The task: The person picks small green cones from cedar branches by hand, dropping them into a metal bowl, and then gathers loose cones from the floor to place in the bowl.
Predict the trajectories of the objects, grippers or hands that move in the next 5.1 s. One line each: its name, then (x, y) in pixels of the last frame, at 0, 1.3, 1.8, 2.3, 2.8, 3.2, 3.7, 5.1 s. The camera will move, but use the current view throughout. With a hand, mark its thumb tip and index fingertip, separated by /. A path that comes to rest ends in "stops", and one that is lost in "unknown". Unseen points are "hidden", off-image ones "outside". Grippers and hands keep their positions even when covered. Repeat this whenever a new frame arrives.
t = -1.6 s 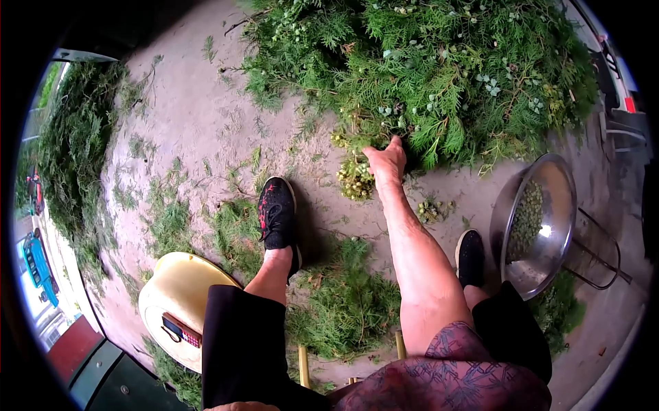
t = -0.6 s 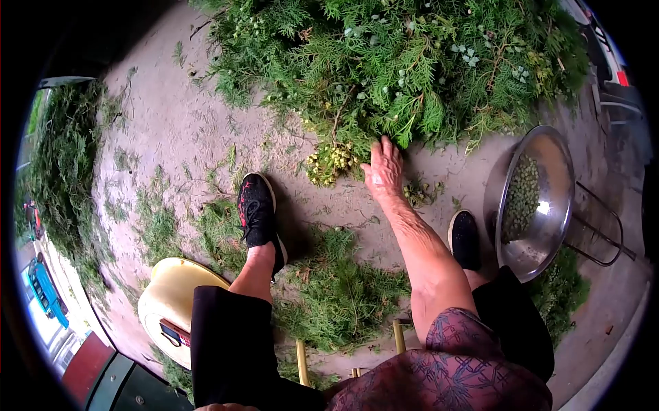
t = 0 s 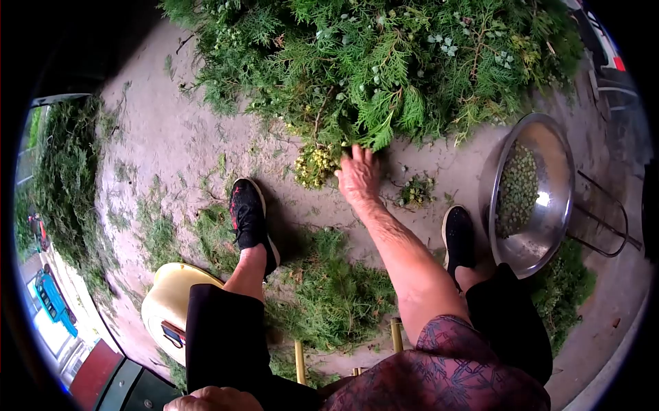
small twig with green cones: hidden (453, 245) outside outside outside outside outside hidden
flat green cedar sprig: (350, 147) (392, 183) stops
left hand: outside (350, 398)/(359, 364) outside outside/(408, 402) outside outside outside (74, 322)/(95, 275)
right hand: (346, 167)/(346, 157) (454, 248)/(456, 221) outside outside outside/(499, 410) outside outside (586, 237)/(584, 221)

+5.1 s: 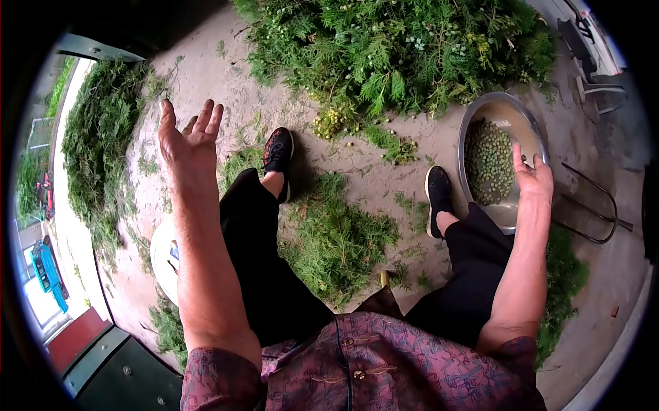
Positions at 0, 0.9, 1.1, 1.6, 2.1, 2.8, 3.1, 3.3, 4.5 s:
clump of stripped cedar foliage: (336, 241) (329, 240) (338, 252) (334, 256) stops
handful of loose green cones: hidden hidden hidden (333, 165) (354, 139) (356, 153) (351, 137) (356, 140) (378, 158)
left hand: (170, 102)/(177, 115) (186, 111)/(207, 101) (183, 112)/(205, 102) (188, 117)/(206, 104) (218, 98)/(231, 95) (232, 112)/(240, 105) (228, 106)/(240, 99) (227, 107)/(241, 100) (377, 171)/(368, 171)
right hand: (536, 156)/(532, 145) (319, 232)/(315, 210) (312, 270)/(301, 265) (332, 171)/(331, 167) (349, 143)/(350, 137) (354, 149)/(354, 148) (350, 142)/(351, 138) (353, 142)/(354, 139) (383, 160)/(379, 149)

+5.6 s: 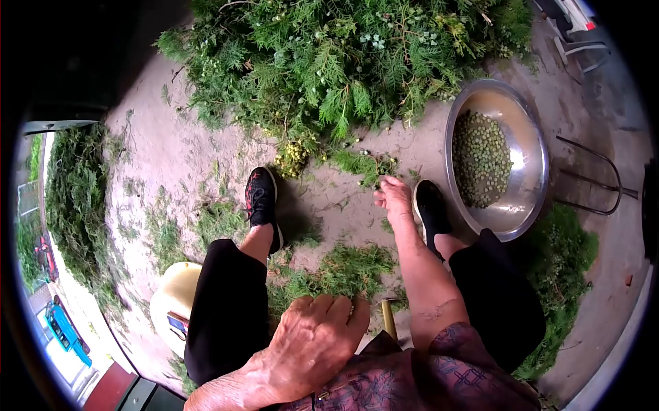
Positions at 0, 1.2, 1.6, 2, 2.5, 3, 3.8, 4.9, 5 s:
flat green cedar sprig: (358, 164) (279, 237) hidden hidden hidden hidden hidden hidden hidden
left hand: (345, 332)/(359, 304) (197, 229)/(191, 190) (196, 252)/(203, 218) (214, 250)/(223, 228) (234, 257)/(242, 237) (240, 271)/(243, 248) (247, 268)/(249, 245) (233, 266)/(239, 243) (234, 266)/(239, 244)
right hand: (382, 181)/(385, 175) (343, 297)/(334, 282) (354, 208)/(350, 196) (318, 151)/(314, 139) (337, 156)/(336, 139) (352, 165)/(346, 153) (328, 146)/(327, 129) (325, 144)/(322, 130) (322, 151)/(318, 140)

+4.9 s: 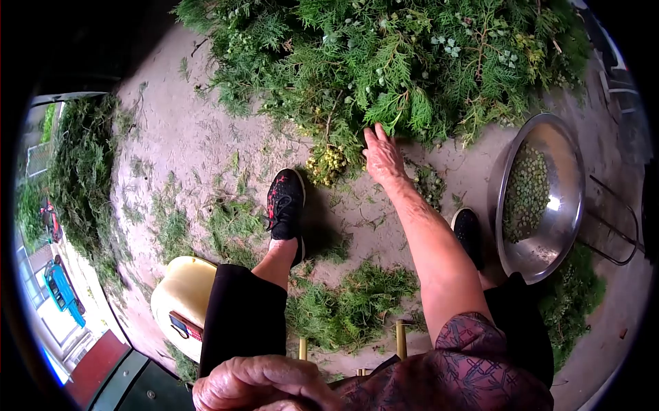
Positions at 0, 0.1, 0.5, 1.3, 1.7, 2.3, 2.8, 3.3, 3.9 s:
handful of loose green cones: hidden hidden (401, 195) (370, 170) (350, 179) (364, 204) (421, 335) hidden hidden
left hand: (295, 409)/(289, 357) (297, 410)/(289, 358) outside/(291, 363) (283, 409)/(281, 363) (288, 405)/(288, 354) (272, 391)/(270, 333) (385, 398)/(395, 369) outside outside
right hand: (369, 153)/(367, 137) (364, 161)/(360, 147) (398, 194)/(397, 184) (361, 170)/(367, 168) (349, 181)/(346, 174) (368, 194)/(360, 193) (446, 331)/(440, 318) (576, 355)/(575, 349) (514, 395)/(513, 390)

